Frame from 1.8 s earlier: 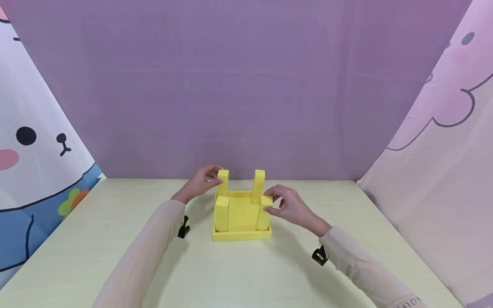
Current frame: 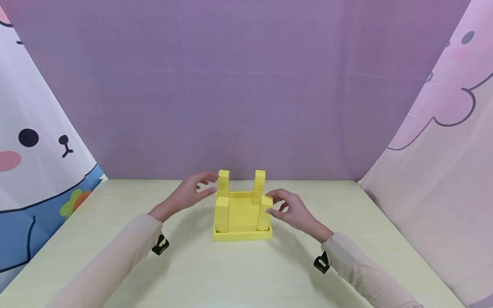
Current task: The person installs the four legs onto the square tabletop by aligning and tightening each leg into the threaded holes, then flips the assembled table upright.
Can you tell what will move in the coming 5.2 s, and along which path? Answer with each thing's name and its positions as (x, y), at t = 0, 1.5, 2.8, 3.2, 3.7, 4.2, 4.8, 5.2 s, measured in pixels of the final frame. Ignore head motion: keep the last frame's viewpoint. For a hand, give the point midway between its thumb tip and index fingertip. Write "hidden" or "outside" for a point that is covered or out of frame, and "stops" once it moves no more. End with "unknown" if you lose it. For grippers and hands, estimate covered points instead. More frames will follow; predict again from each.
yellow table leg: (265, 213) (265, 213) (264, 208) (265, 203) (265, 197) (265, 194) (265, 191) (265, 188)
left hand: (216, 183) (218, 212) (218, 207) (217, 202) (217, 195) (218, 193) (219, 190) (218, 187)
right hand: (266, 205) (267, 204) (266, 197) (266, 190) (265, 182) (264, 179) (265, 177) (268, 185)

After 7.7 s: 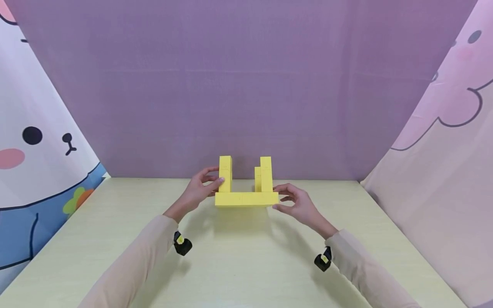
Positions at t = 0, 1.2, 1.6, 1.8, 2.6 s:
left hand: (221, 174) (218, 190) stops

